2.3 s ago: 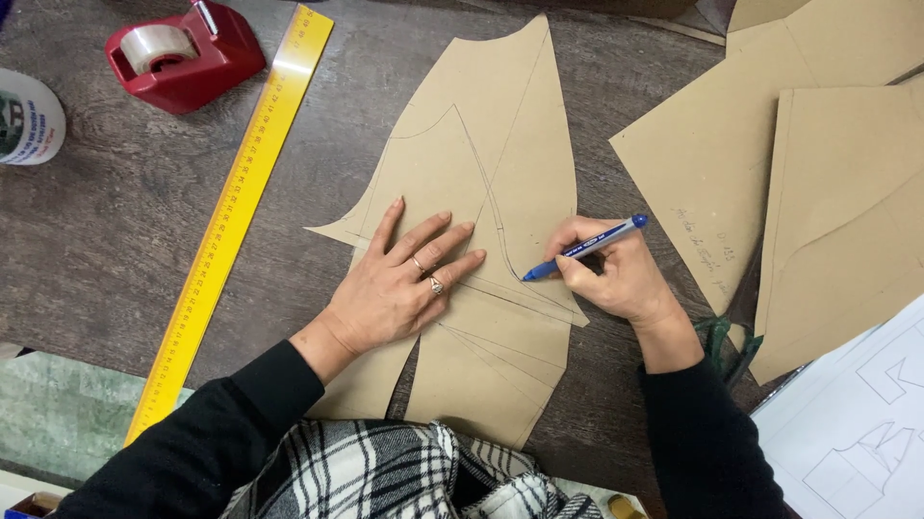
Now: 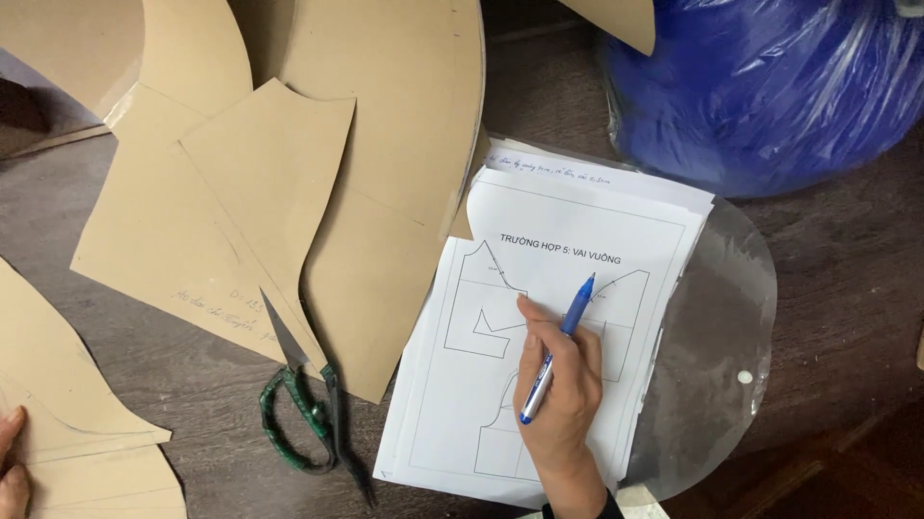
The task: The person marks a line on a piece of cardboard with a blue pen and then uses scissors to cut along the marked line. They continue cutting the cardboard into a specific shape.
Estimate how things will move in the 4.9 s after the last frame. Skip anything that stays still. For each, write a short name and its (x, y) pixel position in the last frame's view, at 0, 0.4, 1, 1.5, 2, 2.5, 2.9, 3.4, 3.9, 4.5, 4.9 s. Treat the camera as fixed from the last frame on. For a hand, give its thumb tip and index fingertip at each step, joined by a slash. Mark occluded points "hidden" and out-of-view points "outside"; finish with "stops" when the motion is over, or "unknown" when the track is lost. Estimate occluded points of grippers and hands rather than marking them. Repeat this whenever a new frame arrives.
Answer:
blue and white pen: (557, 347) (557, 347) (163, 417) (115, 414) (116, 413) (112, 411) (121, 408) (129, 404) (130, 401) (138, 397) (137, 396)
marked cardboard pattern with slit: hidden (41, 394) (2, 439) outside outside outside outside outside outside outside outside
right hand: (534, 331)/(530, 321) (530, 332)/(525, 320) (113, 437)/(111, 417) (61, 443)/(69, 427) (64, 440)/(68, 430) (61, 438)/(62, 429) (73, 437)/(72, 427) (82, 434)/(86, 425) (84, 434)/(84, 423) (84, 425)/(97, 417) (87, 424)/(93, 412)

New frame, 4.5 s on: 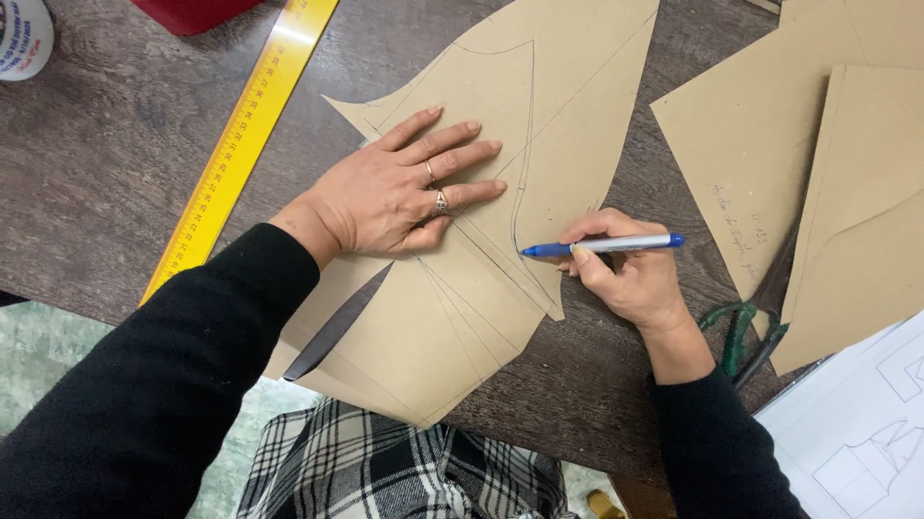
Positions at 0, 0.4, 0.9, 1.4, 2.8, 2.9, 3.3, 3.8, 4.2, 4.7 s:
blue and white pen: (602, 245) (600, 243) (603, 246) (609, 248) (754, 103) (753, 88) (726, 131) stops
green-handled scissors: (755, 311) (755, 311) (755, 311) (755, 311) (755, 311) (755, 311) (733, 319) (736, 322) (759, 346) (695, 377)
left hand: (448, 217)/(503, 187) (448, 219)/(502, 187) (449, 216)/(502, 187) (448, 215)/(503, 185) (451, 202)/(484, 155) (450, 199)/(483, 154) (453, 188)/(481, 139) (453, 187)/(471, 131) (451, 195)/(453, 140) (451, 193)/(466, 168)
right hand: (570, 243)/(566, 242) (570, 243)/(564, 235) (573, 245)/(566, 247) (578, 253)/(572, 259) (624, 184)/(720, 104) (636, 167)/(731, 83) (725, 309)/(787, 279) (714, 361)/(781, 320) (721, 393)/(839, 358) (629, 421)/(667, 395)

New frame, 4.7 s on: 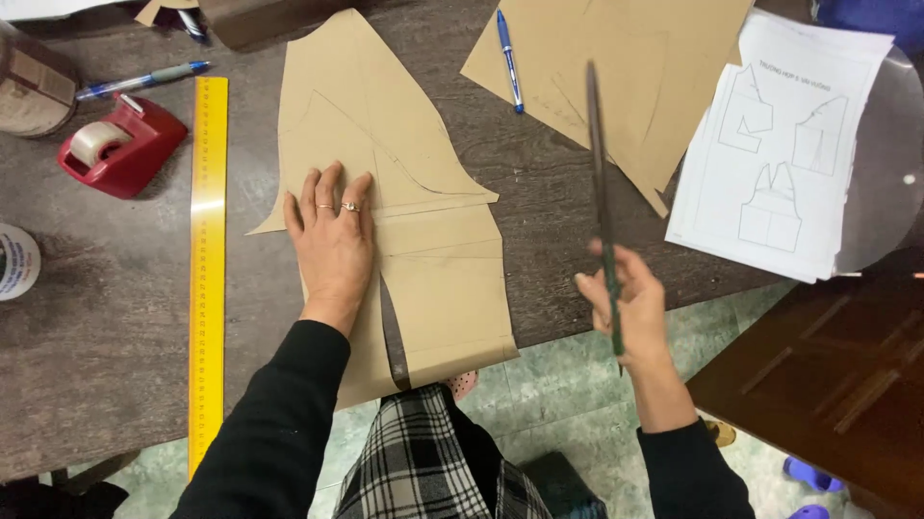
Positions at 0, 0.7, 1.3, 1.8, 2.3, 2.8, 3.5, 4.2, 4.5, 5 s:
green-handled scissors: (605, 223) (519, 282) (529, 268) (565, 310) (541, 336) (530, 319) (535, 319) (590, 277) (601, 282) (639, 243)
marked cardboard pattern with slit: (387, 209) (388, 208) (382, 205) (365, 202) (363, 194) (359, 194) (360, 194) (361, 203) (374, 201) (369, 211)
left hand: (365, 203)/(365, 180) (388, 214)/(358, 175) (486, 293)/(502, 292) (483, 276)/(483, 289) (484, 275)/(489, 289) (485, 275)/(492, 288) (488, 276)/(496, 288) (502, 288)/(495, 291) (503, 294)/(508, 295) (497, 281)/(441, 228)
right hand: (580, 278)/(595, 246) (511, 326)/(523, 309) (507, 310)/(522, 297) (550, 319)/(543, 322) (550, 372)/(560, 336) (525, 332)/(516, 344) (535, 323)/(537, 311) (577, 276)/(570, 306) (607, 280)/(592, 309) (649, 233)/(632, 273)

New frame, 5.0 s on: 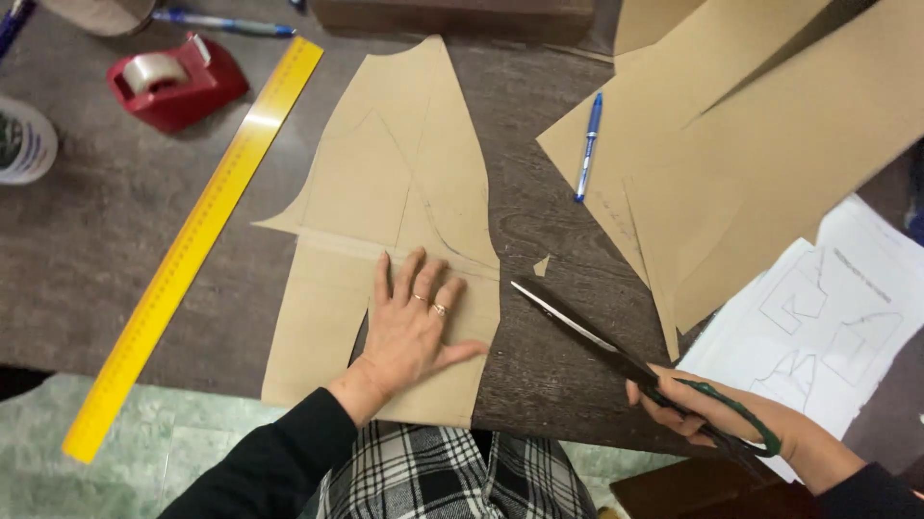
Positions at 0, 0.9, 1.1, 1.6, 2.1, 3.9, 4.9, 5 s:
green-handled scissors: (642, 375) (710, 239) (724, 231) (725, 233) (707, 235) (613, 331) (654, 377) (644, 371)
marked cardboard pattern with slit: (394, 242) (415, 241) (415, 241) (415, 241) (415, 241) (415, 241) (402, 245) (403, 244)
small pointed cardboard pattern piece: (676, 223) (676, 223) (676, 223) (649, 230) outside outside hidden hidden
left hand: (490, 354)/(457, 278) (552, 282)/(542, 270) (554, 282)/(549, 274) (603, 237)/(585, 210) outside (813, 465)/(808, 419) (434, 295)/(411, 247) (435, 296)/(411, 246)
right hand: (657, 377)/(622, 402) (677, 265)/(704, 266) (689, 250)/(713, 256) (680, 270)/(699, 263) (674, 266)/(679, 256) (602, 348)/(617, 343) (666, 368)/(656, 418) (656, 365)/(642, 409)

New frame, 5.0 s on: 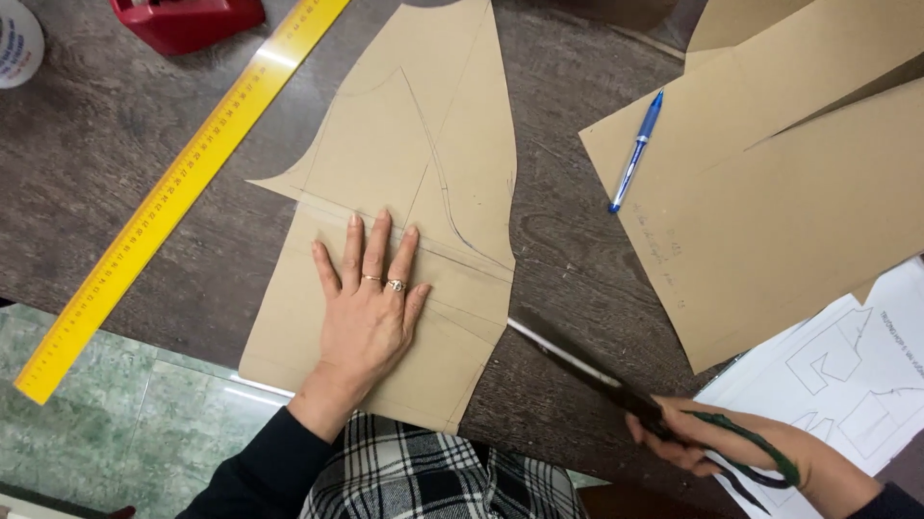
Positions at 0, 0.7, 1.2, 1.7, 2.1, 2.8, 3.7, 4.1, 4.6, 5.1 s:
green-handled scissors: (644, 408) (639, 344) (639, 344) (641, 341) (640, 342) (639, 346) (640, 345) (642, 345) (632, 338) (632, 337)
left hand: (431, 286)/(414, 228) (432, 285)/(429, 235) (433, 284)/(429, 234) (432, 285)/(436, 237) stops
right hand: (659, 405)/(634, 447) (641, 368)/(649, 380) (637, 367)/(654, 378) (639, 367)/(655, 373) (639, 368)/(655, 375) (635, 367)/(651, 382) (635, 366)/(657, 380) (636, 366)/(656, 378) (626, 359)/(649, 375) (625, 359)/(648, 374)

